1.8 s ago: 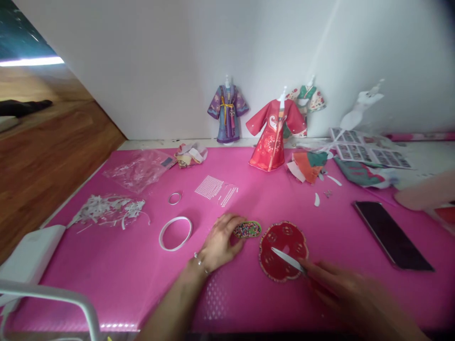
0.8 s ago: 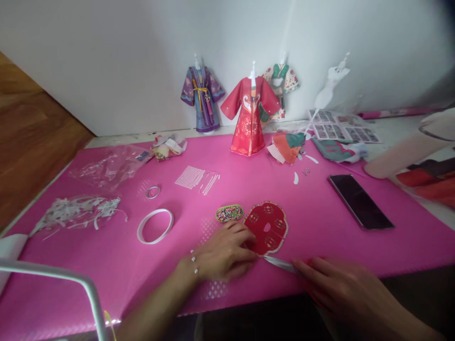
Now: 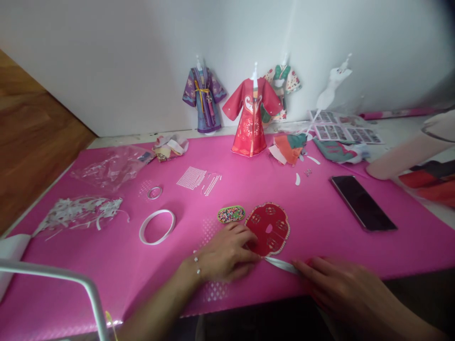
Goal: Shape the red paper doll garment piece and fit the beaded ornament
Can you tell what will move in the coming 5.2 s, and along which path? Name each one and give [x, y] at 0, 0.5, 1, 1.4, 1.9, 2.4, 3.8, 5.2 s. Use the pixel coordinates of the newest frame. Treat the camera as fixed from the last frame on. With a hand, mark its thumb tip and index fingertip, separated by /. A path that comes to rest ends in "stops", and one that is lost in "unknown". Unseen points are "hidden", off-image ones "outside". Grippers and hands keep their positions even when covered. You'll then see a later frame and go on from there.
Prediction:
red-handled scissors: [298, 271] [297, 271] [302, 257] [279, 230] [280, 220] [286, 225] stops
left hand: [254, 266]/[263, 264] [253, 265]/[263, 265] [255, 263]/[264, 264] [243, 253]/[257, 252] [241, 240]/[260, 235] [239, 253]/[261, 250] [229, 221]/[228, 204] [225, 220]/[221, 200]
right hand: [317, 275]/[295, 267] [318, 275]/[296, 270] [319, 269]/[298, 251] [295, 238]/[275, 220] [290, 230]/[276, 212] [297, 238]/[288, 220] [290, 235]/[289, 220] [288, 236]/[288, 221]

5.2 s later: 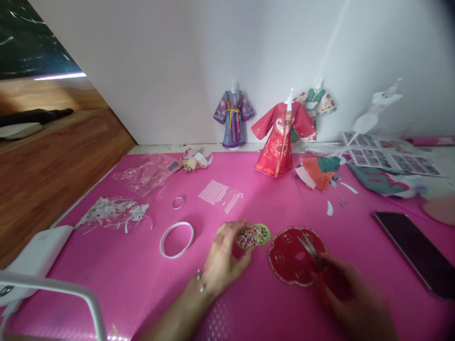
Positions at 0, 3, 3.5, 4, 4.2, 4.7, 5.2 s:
red-handled scissors: [318, 260] hidden hidden [298, 282] [298, 279] [292, 275] [284, 265]
green oval tray of colorful beads: [252, 236] [262, 250] [262, 250] [261, 249] [260, 249] [252, 239] [251, 239]
left hand: [248, 244]/[246, 222] [258, 260]/[261, 241] [258, 259]/[261, 240] [257, 258]/[260, 239] [257, 259]/[260, 239] [249, 247]/[251, 227] [248, 245]/[253, 235]

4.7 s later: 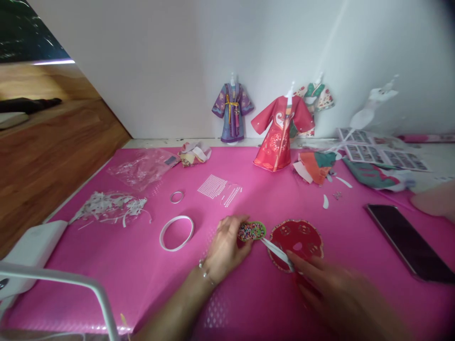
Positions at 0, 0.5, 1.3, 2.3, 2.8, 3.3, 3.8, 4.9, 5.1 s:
red-handled scissors: [291, 264] [282, 256] [279, 257] stops
left hand: [249, 239]/[251, 220] [248, 237]/[252, 228] [248, 229]/[252, 234] [250, 229]/[248, 230] [252, 230]/[251, 233] [253, 233]/[253, 234] stops
right hand: [309, 274]/[287, 255] [291, 264]/[278, 247] [291, 263]/[275, 247] [295, 273]/[280, 250] [297, 273]/[281, 252] [297, 272]/[280, 251] stops

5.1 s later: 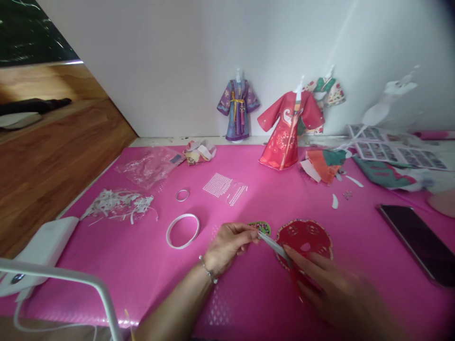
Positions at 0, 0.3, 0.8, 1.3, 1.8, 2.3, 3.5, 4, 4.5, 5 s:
red-handled scissors: [289, 260] [289, 259] [289, 260] [337, 282] [338, 298] [332, 294] [331, 294] [332, 294] [333, 295] [331, 292]
left hand: [260, 234]/[260, 235] [261, 234]/[260, 235] [260, 233]/[260, 235] [271, 254]/[278, 254] [283, 292]/[298, 286] [283, 292]/[297, 285] [283, 290]/[295, 284] stops
right hand: [303, 272]/[285, 251] [302, 272]/[284, 250] [303, 273]/[285, 252] [358, 303]/[334, 278] [361, 313]/[333, 291] [354, 308]/[328, 289] [352, 305]/[327, 288] [353, 304]/[327, 288] [350, 308]/[327, 289] [349, 308]/[327, 288]

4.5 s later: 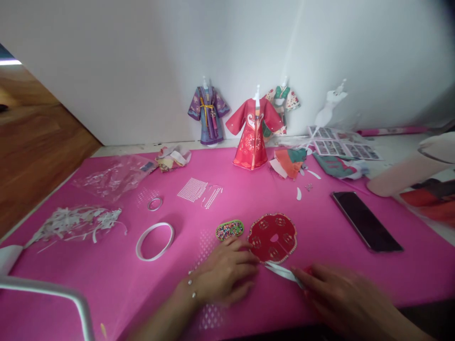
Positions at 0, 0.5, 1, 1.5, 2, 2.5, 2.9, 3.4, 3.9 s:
red-handled scissors: [298, 279] [296, 277] [287, 258] [291, 252] stops
green oval tray of colorful beads: [230, 229] [230, 229] [230, 229] [230, 230] [230, 231] [233, 231] [235, 236] [236, 239] [236, 241]
left hand: [252, 284]/[263, 277] [252, 285]/[262, 278] [251, 283]/[257, 280] [229, 242]/[238, 229] [225, 242]/[231, 222] [230, 243]/[232, 220] [230, 247]/[227, 223] [233, 251]/[229, 226] [234, 255]/[231, 228]
right hand: [312, 288]/[293, 275] [310, 288]/[293, 274] [302, 272]/[286, 253] [298, 264]/[289, 246] [298, 266]/[289, 246] [299, 265]/[291, 245] [298, 266]/[293, 244] [299, 266]/[291, 244] [299, 266]/[290, 249]

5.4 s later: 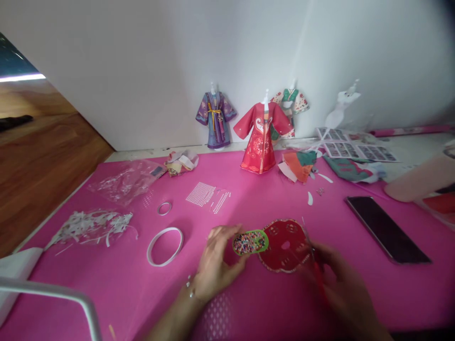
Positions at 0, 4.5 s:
left hand: [243, 250]/[241, 227] [249, 258]/[251, 235]

